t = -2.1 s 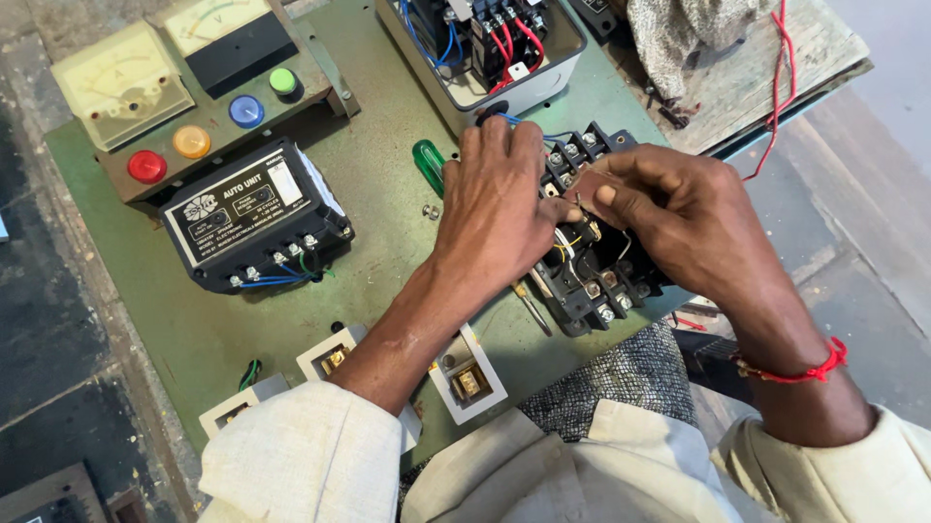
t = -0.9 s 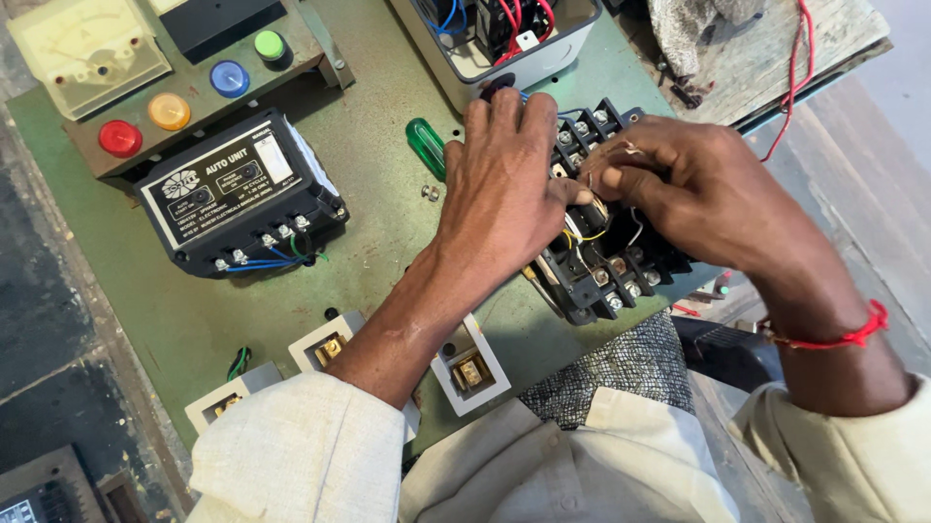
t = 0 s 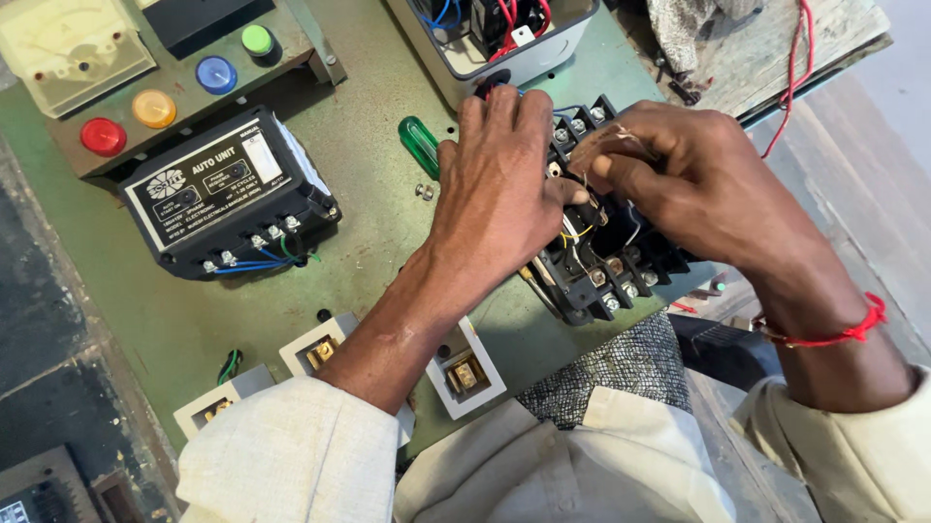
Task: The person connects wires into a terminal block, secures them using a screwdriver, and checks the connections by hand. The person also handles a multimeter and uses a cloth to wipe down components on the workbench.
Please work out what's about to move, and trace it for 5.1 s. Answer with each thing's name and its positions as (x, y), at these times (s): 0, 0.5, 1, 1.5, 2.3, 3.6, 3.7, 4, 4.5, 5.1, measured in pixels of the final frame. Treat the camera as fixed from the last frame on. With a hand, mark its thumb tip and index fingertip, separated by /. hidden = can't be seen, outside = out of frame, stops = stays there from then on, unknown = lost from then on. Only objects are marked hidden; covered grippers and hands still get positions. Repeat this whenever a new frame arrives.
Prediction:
small brown sandpaper piece: (595, 157) (593, 152) (633, 141) (618, 166) (607, 161) (622, 154) (632, 147) (629, 154) (614, 136) (616, 147)
left hand: (562, 187)/(540, 126) (553, 183)/(531, 128) (558, 184)/(530, 118) (565, 187)/(533, 118) (557, 185)/(533, 116) (565, 189)/(525, 112) (568, 186)/(526, 110) (569, 187)/(525, 109) (562, 182)/(526, 113) (572, 198)/(572, 167)
right hand: (606, 169)/(590, 164) (599, 165)/(587, 172) (655, 137)/(631, 134) (621, 195)/(607, 174) (595, 170)/(598, 151) (622, 165)/(628, 148) (614, 149)/(618, 132) (629, 157)/(635, 147) (605, 154)/(612, 137) (609, 160)/(609, 147)

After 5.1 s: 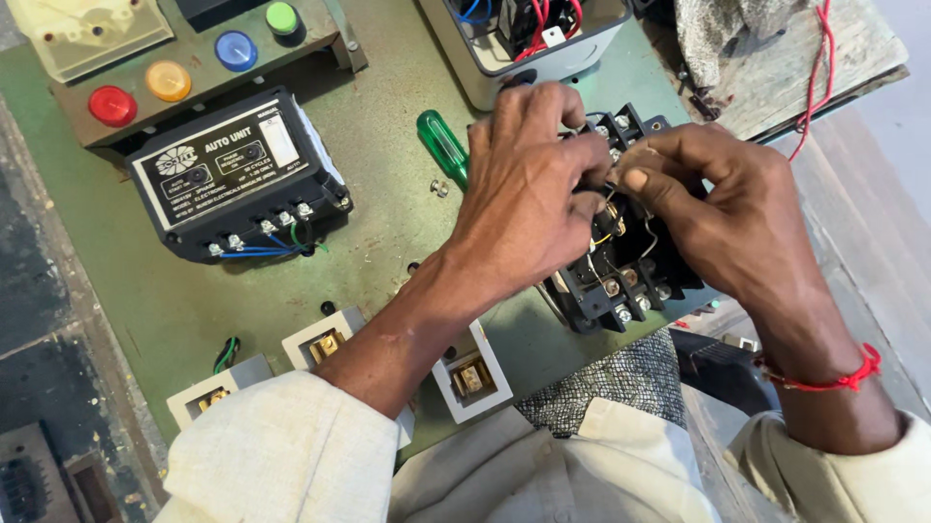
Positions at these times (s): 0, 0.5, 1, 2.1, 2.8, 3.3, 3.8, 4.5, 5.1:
small brown sandpaper piece: (640, 164) (662, 163) (643, 169) (651, 168) (644, 163) (662, 179) (662, 169) (660, 183) (655, 180)
left hand: (591, 211)/(595, 180) (582, 217)/(601, 199) (573, 220)/(605, 198) (576, 225)/(611, 197) (578, 225)/(610, 197) (572, 227)/(613, 201) (590, 228)/(623, 191) (580, 228)/(622, 194) (574, 229)/(618, 199)
right hand: (633, 177)/(633, 163) (658, 173)/(661, 167) (630, 180)/(637, 160) (635, 174)/(642, 163) (625, 165)/(638, 152) (647, 178)/(650, 175) (645, 161)/(653, 159) (648, 180)/(652, 180) (643, 176)/(657, 177)

